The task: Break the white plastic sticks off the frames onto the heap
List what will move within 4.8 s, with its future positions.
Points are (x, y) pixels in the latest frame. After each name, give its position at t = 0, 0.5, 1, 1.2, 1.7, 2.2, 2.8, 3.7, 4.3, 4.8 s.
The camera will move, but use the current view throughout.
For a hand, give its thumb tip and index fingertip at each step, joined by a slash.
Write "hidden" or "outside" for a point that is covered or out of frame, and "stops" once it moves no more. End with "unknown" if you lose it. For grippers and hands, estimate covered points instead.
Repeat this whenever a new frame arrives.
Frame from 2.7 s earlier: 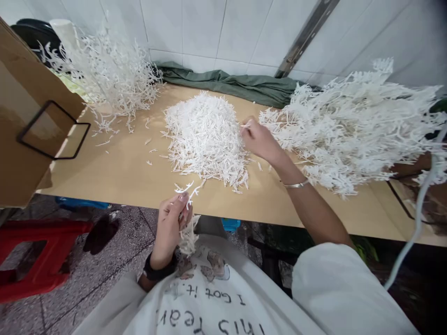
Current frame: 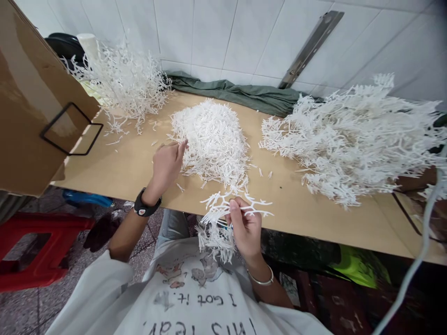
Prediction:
white plastic branched frame with sticks: (222, 221) (224, 221) (222, 235) (227, 222) (225, 215) (222, 218) (229, 215) (223, 224) (210, 231) (248, 217)
left hand: (187, 143)/(188, 150) (222, 181)/(230, 169) (193, 133)/(200, 137) (199, 150)/(198, 131) (228, 199)/(224, 196) (221, 175)/(209, 196) (208, 153)/(212, 149) (230, 222)/(204, 239) (217, 223)/(192, 241) (205, 156)/(197, 143)
right hand: (231, 199)/(235, 220) (223, 200)/(232, 219) (225, 216)/(239, 240) (236, 202)/(241, 223) (236, 193)/(232, 211) (227, 208)/(233, 228) (240, 191)/(236, 209) (216, 214)/(223, 224) (223, 210)/(229, 225) (258, 182)/(263, 209)

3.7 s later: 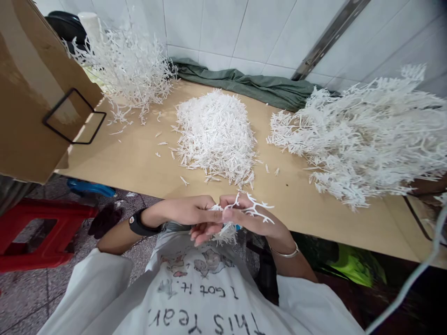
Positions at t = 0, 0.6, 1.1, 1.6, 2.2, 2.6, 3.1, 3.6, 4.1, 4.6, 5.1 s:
white plastic branched frame with sticks: (229, 220) (216, 226) (254, 214) (251, 210) (242, 218) (237, 208) (239, 226) (235, 227) (239, 236) (221, 263) (222, 221)
left hand: (236, 218)/(208, 234) (224, 219)/(196, 236) (211, 150)/(203, 135) (227, 141)/(229, 135) (216, 144)/(210, 169) (226, 150)/(229, 140) (246, 223)/(248, 228) (229, 231)/(232, 234) (223, 228)/(222, 243) (226, 215)/(220, 245) (230, 242)/(223, 205)
right hand: (221, 210)/(228, 220) (230, 205)/(234, 221) (267, 178)/(271, 206) (262, 175)/(254, 193) (271, 182)/(262, 206) (256, 174)/(234, 195) (288, 148)/(266, 168) (353, 168)/(347, 185) (374, 202)/(386, 175) (236, 233)/(233, 213) (224, 207)/(222, 204)

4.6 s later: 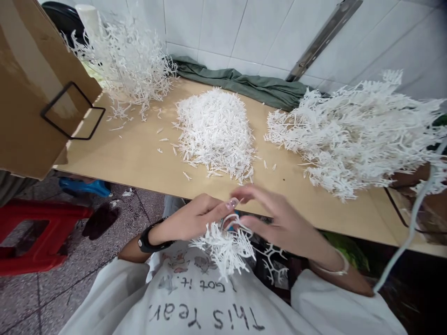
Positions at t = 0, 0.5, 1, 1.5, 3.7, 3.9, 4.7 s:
white plastic branched frame with sticks: (232, 248) (229, 211) (235, 207) (223, 220) (218, 198) (202, 218) (213, 196)
left hand: (236, 203)/(229, 233) (239, 229)/(231, 196) (227, 214)/(226, 210) (232, 213)/(229, 196) (215, 198)/(215, 211) (202, 206)/(204, 216) (216, 186)/(215, 197)
right hand: (246, 219)/(241, 202) (231, 198)/(229, 195) (237, 195)/(245, 203) (216, 214)/(221, 216) (239, 171)/(259, 189) (336, 116)/(345, 143) (221, 191)/(222, 193)

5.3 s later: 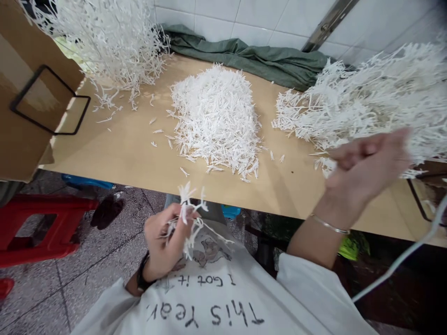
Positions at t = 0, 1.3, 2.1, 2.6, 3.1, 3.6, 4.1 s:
white plastic branched frame with sticks: (190, 221) (185, 234) (188, 236) (199, 212) (203, 208) (213, 224) (212, 212)
left hand: (194, 211)/(201, 221) (189, 214)/(190, 231) (200, 211)/(196, 231) (197, 186)/(210, 203) (195, 205)/(196, 187) (210, 215)/(204, 222) (193, 196)/(195, 201)
right hand: (369, 141)/(313, 169) (284, 117)/(294, 133) unknown

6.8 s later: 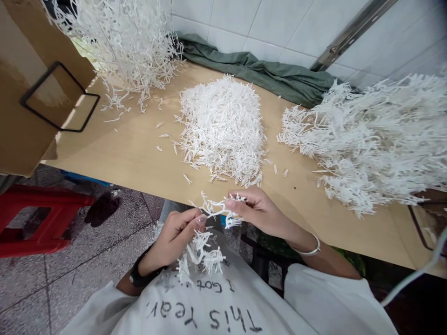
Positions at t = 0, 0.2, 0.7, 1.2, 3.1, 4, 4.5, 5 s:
white plastic branched frame with sticks: (207, 233) (209, 243) (216, 243) (209, 243) (213, 244) (214, 240) (224, 265) (188, 249)
left hand: (202, 216)/(196, 236) (206, 225)/(194, 245) (205, 226)/(197, 249) (204, 229)/(191, 249) (195, 226)/(193, 250) (199, 232)/(194, 251) (201, 254)/(199, 277) (173, 222)/(176, 243)
right hand: (222, 204)/(249, 213) (236, 198)/(256, 217) (249, 204)/(269, 214) (255, 223)/(254, 229) unknown

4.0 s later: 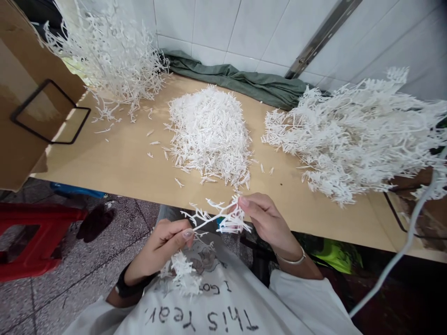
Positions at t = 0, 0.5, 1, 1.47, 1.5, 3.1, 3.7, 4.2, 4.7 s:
white plastic branched frame with sticks: (204, 236) (209, 254) (180, 248) (189, 233) (189, 233) (178, 276) (185, 224) (188, 235) (174, 222)
left hand: (190, 231)/(187, 250) (190, 249)/(191, 274) (164, 223)/(169, 244) (175, 208)/(178, 226) (175, 208)/(178, 225) (170, 248)/(163, 272) (175, 205)/(176, 223) (177, 231)/(171, 254) (164, 204)/(165, 223)
right hand: (239, 198)/(235, 226) (270, 200)/(350, 258) (272, 141)/(271, 152) (245, 150)/(244, 149) (244, 153)/(243, 149) (304, 126)/(296, 164) (191, 231)/(203, 200) (220, 188)/(238, 207) (237, 156)/(234, 147)

